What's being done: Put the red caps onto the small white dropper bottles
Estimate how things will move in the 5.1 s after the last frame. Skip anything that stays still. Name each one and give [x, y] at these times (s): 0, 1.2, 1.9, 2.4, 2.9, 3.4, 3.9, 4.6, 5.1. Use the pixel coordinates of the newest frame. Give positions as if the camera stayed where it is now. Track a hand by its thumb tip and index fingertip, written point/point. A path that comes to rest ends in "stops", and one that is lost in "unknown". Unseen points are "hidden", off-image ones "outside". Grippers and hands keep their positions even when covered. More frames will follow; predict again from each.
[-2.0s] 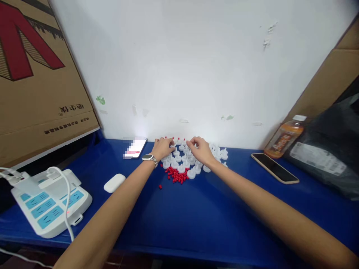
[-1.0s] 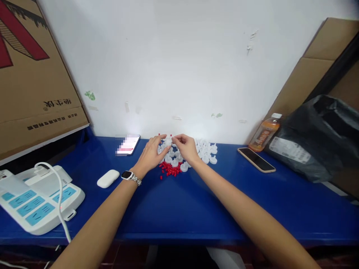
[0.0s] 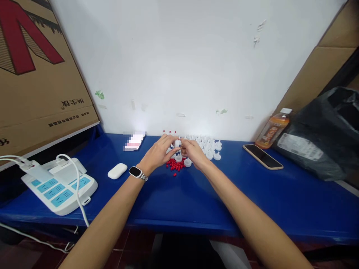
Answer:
small white dropper bottle: [176, 135] [176, 135] [176, 135] [175, 135] [174, 134] [173, 145] [173, 143] [169, 147] hidden
left hand: [181, 149]/[181, 142] [177, 152]/[174, 145] [171, 148]/[168, 151] [169, 148]/[167, 150] [167, 146]/[166, 144] [176, 148]/[177, 143] [176, 145]/[176, 143] [171, 151]/[171, 145] [172, 147]/[169, 140]
right hand: [179, 136]/[183, 148] [173, 144]/[175, 145] [179, 142]/[178, 142] [177, 133]/[178, 133] [175, 130]/[176, 131] [177, 142]/[179, 149] [176, 137]/[179, 150] [175, 152]/[175, 153] [177, 134]/[177, 136]

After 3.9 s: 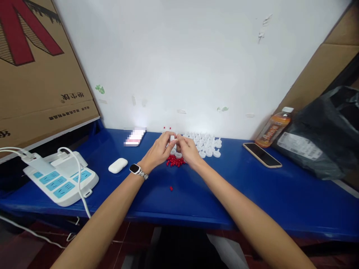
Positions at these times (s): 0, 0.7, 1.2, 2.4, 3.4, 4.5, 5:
left hand: [176, 141]/[176, 139] [171, 147]/[171, 141] [172, 143]/[169, 136] [165, 139]/[163, 137] [166, 135]/[169, 132] [159, 138]/[155, 134] [158, 139]/[156, 139]
right hand: [177, 133]/[178, 146] [175, 148]/[174, 149] [177, 131]/[177, 133] [168, 125]/[169, 126] [186, 131]/[189, 144] [172, 124]/[171, 125] [166, 128]/[167, 129]

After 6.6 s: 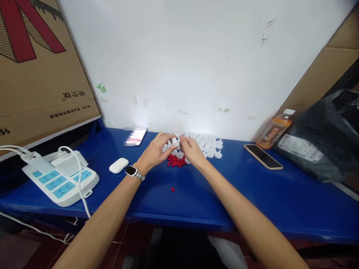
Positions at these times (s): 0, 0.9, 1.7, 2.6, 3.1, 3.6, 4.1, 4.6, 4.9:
small white dropper bottle: [176, 142] [170, 147] hidden hidden hidden hidden hidden hidden hidden
small white dropper bottle: hidden hidden hidden hidden hidden hidden [165, 145] [168, 145] [173, 148]
left hand: [178, 147]/[178, 139] [172, 152]/[171, 145] [177, 148]/[174, 147] [168, 140]/[167, 139] [166, 146]/[166, 147] [164, 144]/[162, 145] [170, 145]/[169, 141] [175, 148]/[172, 148] [178, 149]/[172, 153]
right hand: [180, 134]/[182, 148] [178, 144]/[176, 143] [178, 144]/[177, 146] [171, 144]/[170, 146] [176, 148]/[176, 148] [182, 149]/[181, 151] [181, 145]/[180, 146] [183, 149]/[181, 150] [182, 152]/[184, 155]

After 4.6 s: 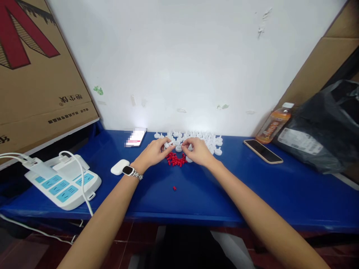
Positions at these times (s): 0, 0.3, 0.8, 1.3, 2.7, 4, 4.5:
small white dropper bottle: [168, 145] [173, 147] [177, 146] [177, 146] hidden hidden hidden
right hand: [183, 148]/[181, 148] [182, 151]/[185, 154] [181, 139]/[181, 141] [180, 139]/[180, 141] [182, 149]/[182, 151] [177, 142]/[176, 142] [176, 157]/[178, 158]

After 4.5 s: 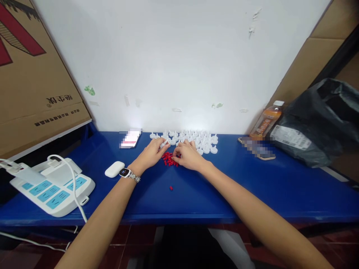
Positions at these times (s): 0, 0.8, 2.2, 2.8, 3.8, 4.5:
small white dropper bottle: hidden hidden hidden hidden [162, 146] [170, 146]
left hand: [169, 145]/[167, 147] [174, 148]/[173, 149] [168, 143]/[165, 134] [163, 146]/[162, 146] [166, 147]/[166, 145] [173, 151]/[173, 149]
right hand: [172, 157]/[175, 158] [175, 139]/[177, 143] [175, 137]/[178, 140] [172, 144]/[171, 146] [174, 153]/[174, 154] [173, 141]/[173, 142]

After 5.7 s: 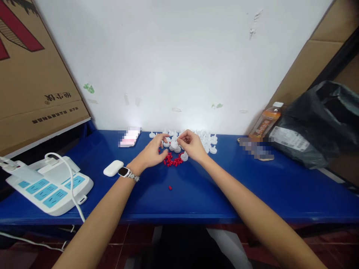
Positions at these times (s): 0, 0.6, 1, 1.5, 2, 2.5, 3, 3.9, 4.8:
small white dropper bottle: hidden hidden hidden [151, 143] [153, 140] [169, 147] [167, 146] hidden hidden
left hand: [168, 150]/[170, 137] [156, 145]/[156, 143] [154, 143]/[150, 140] [152, 140]/[152, 141] [152, 136]/[156, 142] [171, 152]/[170, 151] [171, 151]/[170, 146] [161, 146]/[161, 143] [179, 155]/[179, 151]
right hand: [177, 140]/[179, 140] [175, 148]/[174, 149] [173, 148]/[171, 148] [160, 150]/[161, 151] [161, 145]/[160, 148] [171, 138]/[172, 141] [170, 138]/[171, 146] [181, 141]/[181, 147] [179, 144]/[179, 148]

